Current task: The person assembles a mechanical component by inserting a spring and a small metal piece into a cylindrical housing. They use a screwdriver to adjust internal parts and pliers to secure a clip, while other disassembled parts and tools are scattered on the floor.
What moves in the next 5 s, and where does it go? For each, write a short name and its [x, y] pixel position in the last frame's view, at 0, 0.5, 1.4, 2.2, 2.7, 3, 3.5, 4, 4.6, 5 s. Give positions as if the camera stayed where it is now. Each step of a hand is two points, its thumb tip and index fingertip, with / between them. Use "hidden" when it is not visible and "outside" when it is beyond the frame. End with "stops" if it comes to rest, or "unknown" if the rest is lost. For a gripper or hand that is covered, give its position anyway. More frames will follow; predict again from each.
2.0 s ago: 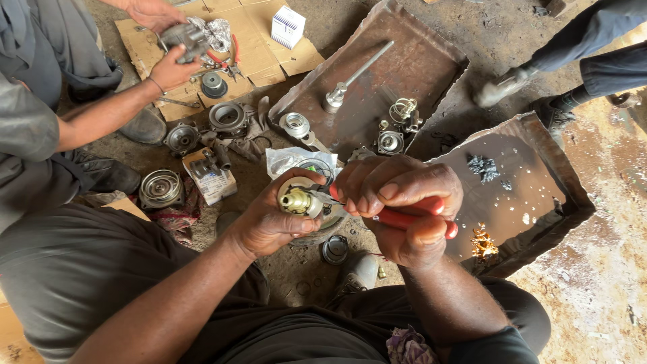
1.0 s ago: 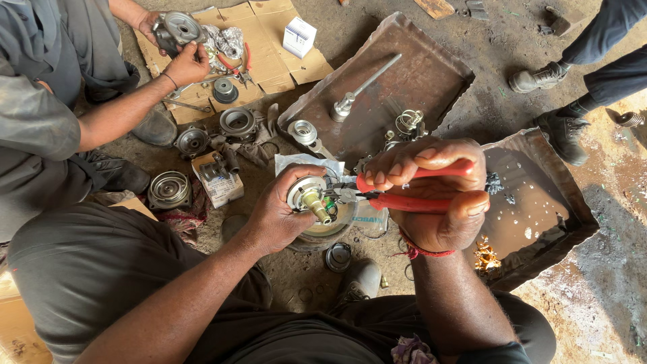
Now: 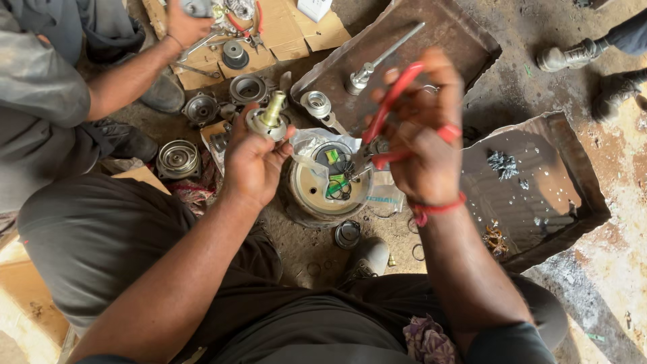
metal piston with brass stem: [268, 120] [302, 125] [252, 130] [290, 149] [291, 176] [305, 167] [311, 175] [308, 183] [307, 203] [301, 190]
red-handled circlip pliers: [384, 142] [290, 186] [318, 184] [325, 171] stops
left hand: [262, 133]/[258, 104] [295, 143]/[292, 104] [222, 106]/[273, 121] [285, 145]/[291, 128] [282, 155]/[284, 144] [292, 172]/[303, 153] [296, 165]/[310, 166] [285, 165]/[312, 167] [289, 176]/[310, 181] [278, 168]/[299, 170]
right hand: [403, 134]/[424, 68] [281, 190]/[293, 157] [284, 202]/[296, 200] [349, 200]/[347, 196] [350, 212]/[349, 204] [353, 199]/[355, 198] [324, 191]/[327, 181] [325, 195]/[330, 186] [327, 186]/[321, 185] [321, 203]/[320, 185]

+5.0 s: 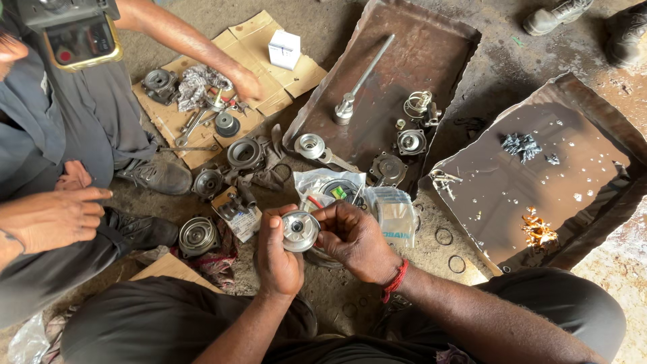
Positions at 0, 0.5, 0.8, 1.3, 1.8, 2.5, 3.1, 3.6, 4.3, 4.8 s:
metal piston with brass stem: [297, 231] [302, 241] [308, 246] [307, 243] [327, 228] [241, 206] [267, 212] [292, 215] [318, 215] [318, 214]
small screwdriver with yellow-green handle: [339, 192] [339, 192] [339, 192] [339, 192] [339, 192] [339, 192] [328, 190] [335, 185] [320, 197] [312, 201]
left hand: [270, 218]/[291, 213] [281, 220]/[301, 221] [275, 231]/[306, 226] [293, 250]/[292, 212] [323, 249]/[309, 212] [264, 209]/[262, 207] [286, 220]/[280, 203] [311, 225]/[301, 212] [331, 231]/[300, 206] [330, 229]/[306, 212]
right hand: [319, 237]/[314, 220] [324, 231]/[322, 226] [325, 235]/[315, 226] [307, 276]/[301, 220] [335, 248]/[320, 202] [359, 183]/[356, 178] [342, 192]/[339, 182] [347, 180]/[348, 177] [337, 192]/[337, 193] [328, 195]/[328, 195]

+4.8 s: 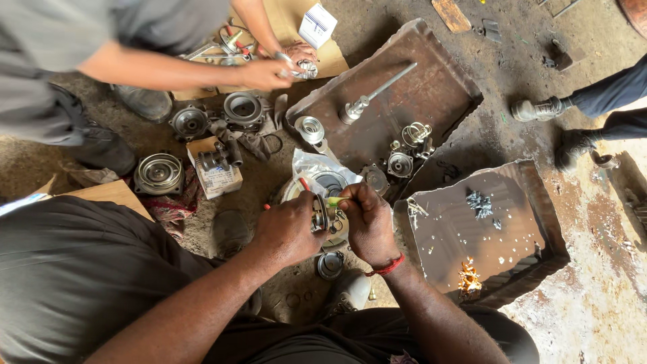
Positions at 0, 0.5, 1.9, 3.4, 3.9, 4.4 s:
metal piston with brass stem: [318, 213] [321, 217] [324, 223] hidden [357, 220] [361, 227]
small screwdriver with yellow-green handle: [334, 202] [333, 204] [354, 210] stops
left hand: [324, 232]/[308, 206] [324, 236]/[308, 207] [310, 235]/[308, 214] [358, 220]/[366, 198] [341, 225]/[337, 212] [343, 226]/[332, 220]
right hand: [342, 201]/[343, 201] [346, 203]/[346, 204] [407, 198]/[407, 188] [350, 265]/[337, 246] [363, 250]/[357, 200] [362, 260]/[386, 202]

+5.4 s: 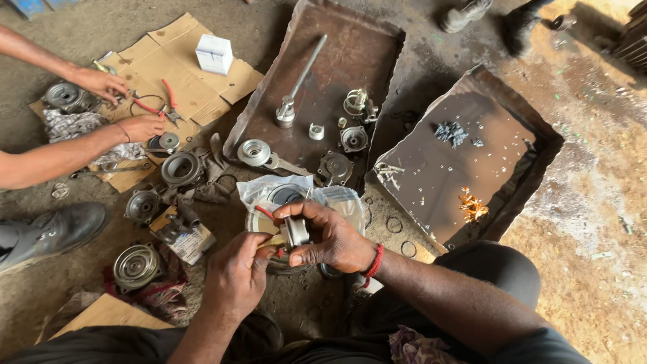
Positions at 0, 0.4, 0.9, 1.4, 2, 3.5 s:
metal piston with brass stem: [291, 234] [292, 250] [301, 250] [319, 225] [353, 197] hidden
grey cylindrical metal housing: [182, 171] [182, 171] [182, 171] [182, 171] [167, 174] [280, 247]
left hand: [272, 245]/[266, 241] [263, 239]/[274, 268] [284, 261]/[279, 250] [264, 219]/[259, 213] [183, 196]/[169, 187] [240, 227]/[260, 221]
right hand: [292, 264]/[277, 216] [292, 282]/[274, 243] [307, 268]/[291, 239] [315, 250]/[306, 215] [347, 211]/[346, 179] [321, 240]/[294, 204]

